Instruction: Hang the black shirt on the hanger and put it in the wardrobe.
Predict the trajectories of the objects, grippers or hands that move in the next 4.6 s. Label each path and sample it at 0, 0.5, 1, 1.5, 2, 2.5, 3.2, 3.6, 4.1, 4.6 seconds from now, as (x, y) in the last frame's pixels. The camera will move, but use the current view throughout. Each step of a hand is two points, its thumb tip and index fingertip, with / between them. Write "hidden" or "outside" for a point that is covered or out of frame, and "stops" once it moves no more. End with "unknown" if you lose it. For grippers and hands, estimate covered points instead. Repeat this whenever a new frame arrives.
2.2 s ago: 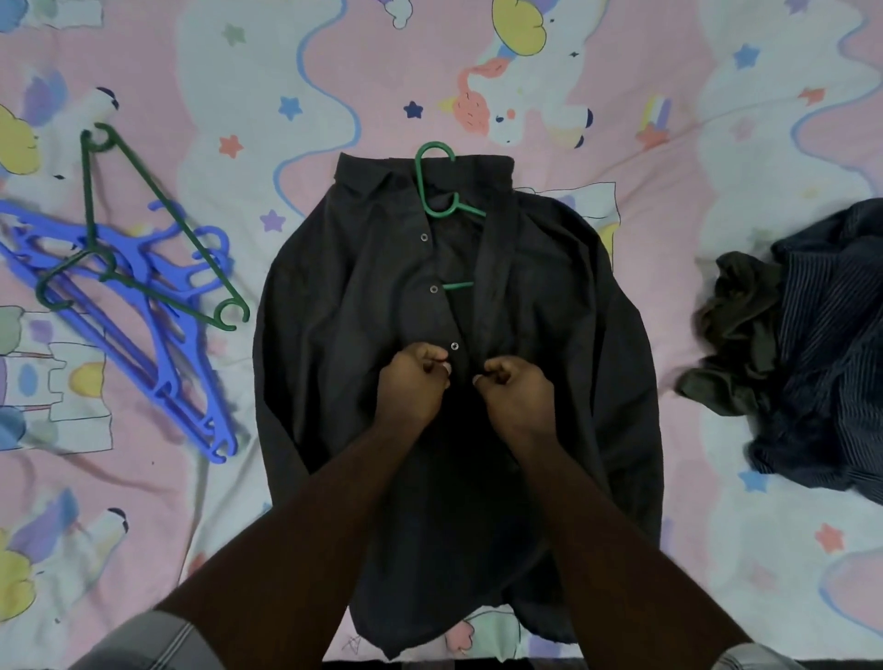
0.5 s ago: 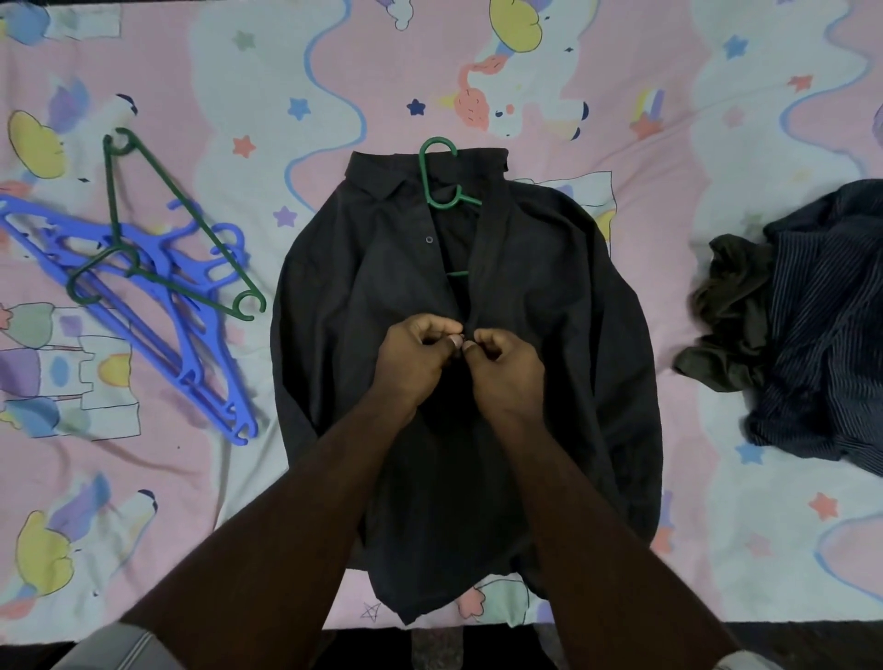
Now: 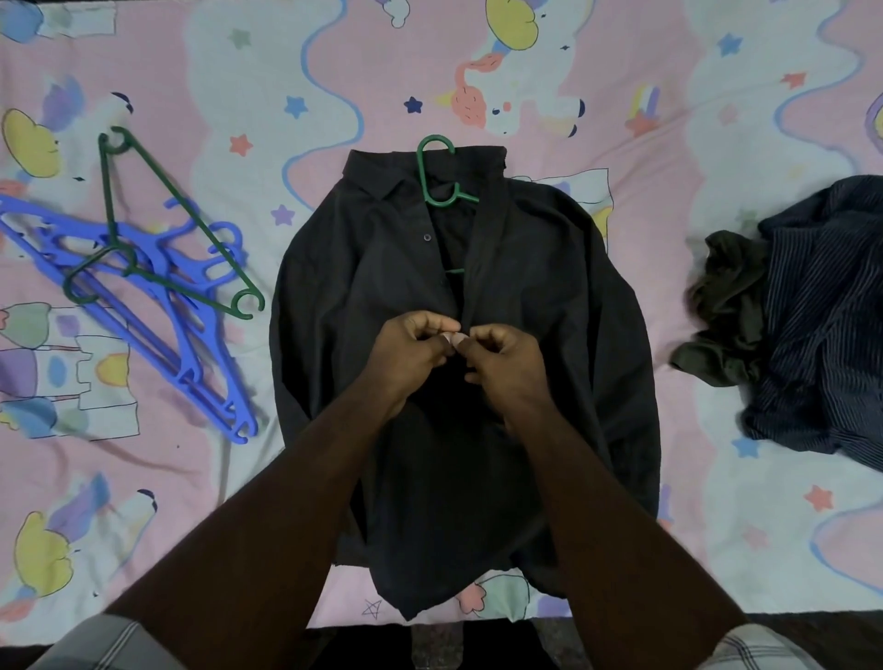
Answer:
black button-up shirt: (459, 384) (455, 385) (457, 395) (448, 380) (445, 379) (448, 376) (448, 375) stops
left hand: (451, 336)/(458, 329) (456, 321)/(457, 327) (448, 344)/(444, 338) (423, 299)/(432, 291) (421, 311)/(429, 311) (436, 300)/(437, 295) (438, 285)/(444, 292) (432, 298)/(430, 289) (405, 257)/(414, 248) (424, 265)/(424, 258)
right hand: (455, 333)/(456, 342) (462, 338)/(454, 344) (467, 344)/(464, 349) (442, 288)/(448, 285) (448, 300)/(455, 303) (453, 306)/(452, 299) (450, 297)/(442, 301) (449, 304)/(444, 305) (429, 244)/(439, 250) (450, 257)/(455, 251)

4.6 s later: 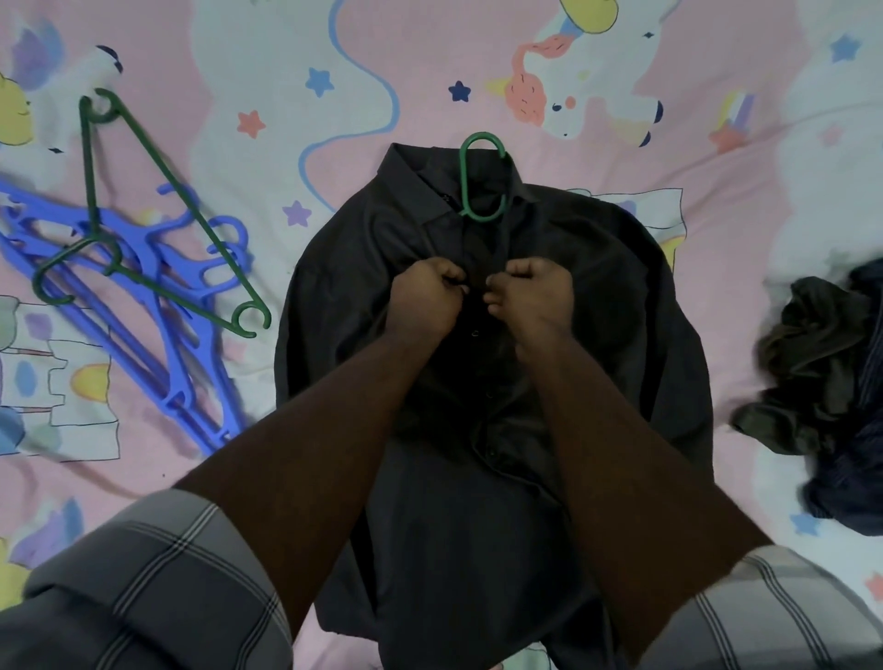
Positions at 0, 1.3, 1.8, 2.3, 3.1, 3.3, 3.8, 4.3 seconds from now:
left hand: (459, 288)/(460, 278) (464, 274)/(472, 278) (462, 280)/(464, 282) (467, 294)/(463, 295) (460, 233)/(457, 237) (462, 226)/(454, 227) (473, 242)/(472, 247) (463, 257)/(469, 257)
right hand: (492, 281)/(499, 277) (480, 286)/(469, 285) (481, 285)/(475, 288) (467, 232)/(481, 255) (486, 264)/(486, 267) (499, 255)/(496, 267) (496, 248)/(499, 258) (475, 272)/(471, 274)

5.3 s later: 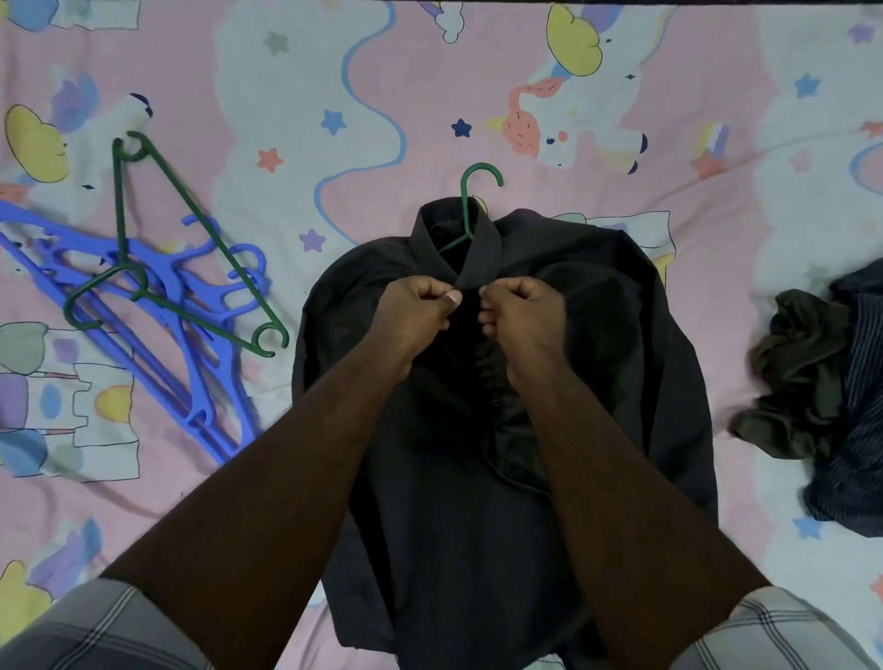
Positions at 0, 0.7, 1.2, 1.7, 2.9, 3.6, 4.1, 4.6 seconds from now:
black button-up shirt: (480, 445) (475, 420) (513, 432) hidden hidden hidden hidden hidden
green plastic hanger: (468, 235) (469, 237) (453, 164) hidden hidden hidden hidden hidden
left hand: (456, 292)/(459, 298) (438, 302)/(434, 306) (440, 261)/(436, 266) unknown
right hand: (487, 293)/(484, 292) (471, 172)/(474, 153) (479, 58)/(465, 56) unknown

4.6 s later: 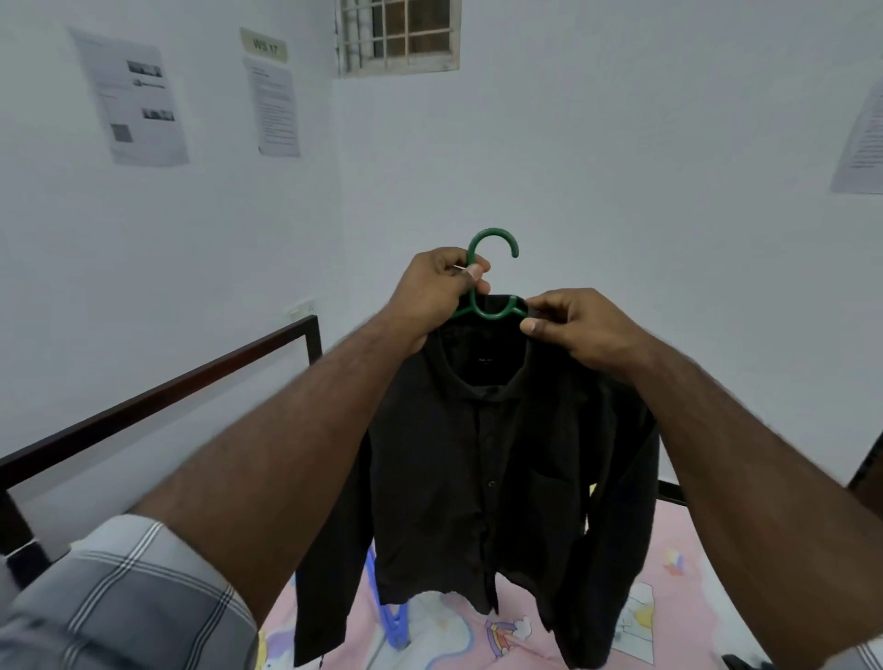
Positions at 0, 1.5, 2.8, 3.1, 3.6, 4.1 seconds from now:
black button-up shirt: (490, 472) (501, 481) (421, 439) (399, 445) (393, 462) (293, 556)
green plastic hanger: (490, 314) (513, 312) (397, 270) (367, 265) (323, 267) (124, 292)
left hand: (476, 268)/(486, 269) (452, 327)/(460, 325) (339, 281)/(346, 302) (310, 277)/(321, 297) (256, 276)/(271, 295) outside/(36, 348)
right hand: (522, 322)/(516, 314) (549, 310)/(547, 309) (522, 325)/(522, 296) (495, 316)/(488, 307) (471, 311)/(462, 304) (344, 321)/(315, 305)

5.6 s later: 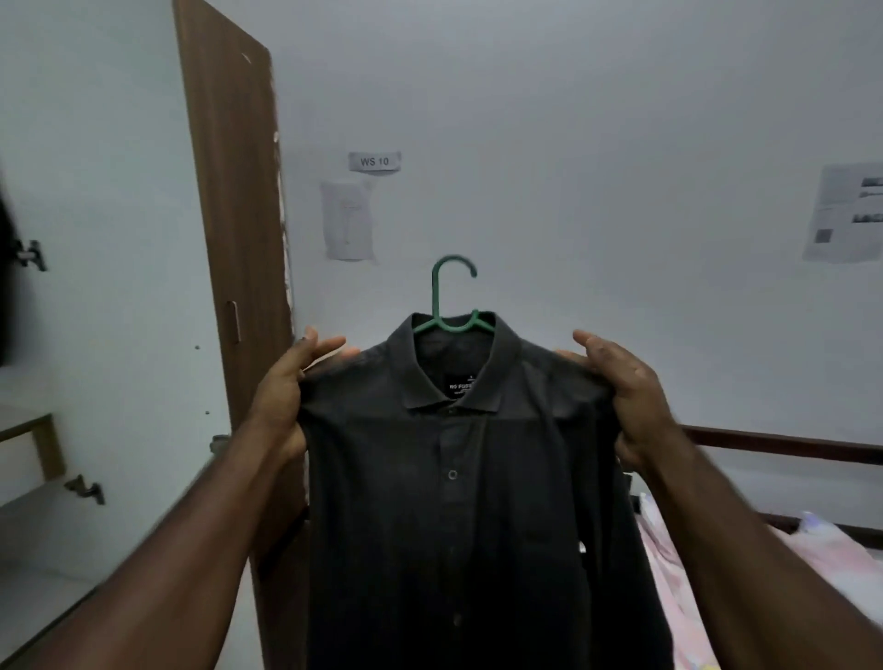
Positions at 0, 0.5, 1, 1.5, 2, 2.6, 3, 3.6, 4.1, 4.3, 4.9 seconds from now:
black button-up shirt: (466, 504) (386, 488) (234, 526) outside outside outside outside outside outside outside outside
green plastic hanger: (451, 326) (364, 300) (163, 297) outside outside outside outside outside outside outside outside
left hand: (317, 329)/(350, 342) (224, 350)/(235, 342) outside outside outside outside outside outside outside outside outside
right hand: (594, 340)/(577, 331) (525, 294)/(481, 299) (342, 347)/(337, 290) (94, 284)/(103, 232) outside outside outside outside outside outside outside

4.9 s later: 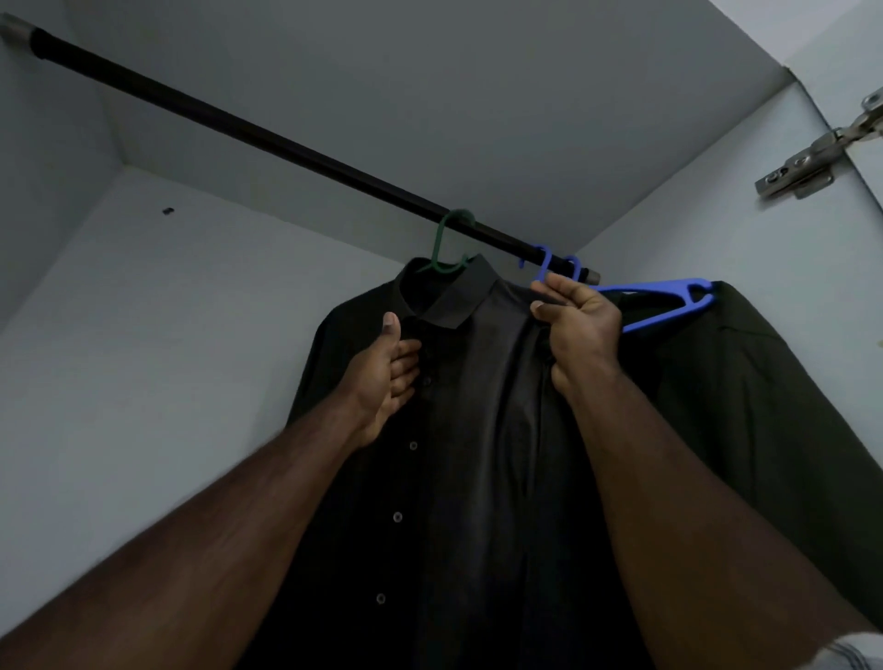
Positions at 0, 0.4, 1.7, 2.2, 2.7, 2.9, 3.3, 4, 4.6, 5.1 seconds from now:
black button-up shirt: (448, 477) (459, 475) outside hidden hidden hidden hidden outside outside outside
green plastic hanger: (444, 267) (451, 279) (477, 229) (477, 229) (477, 229) (477, 229) (477, 229) hidden hidden hidden
left hand: (393, 315)/(420, 343) (401, 330)/(427, 358) outside unknown
right hand: (534, 315)/(544, 286) (537, 303)/(543, 273) outside unknown

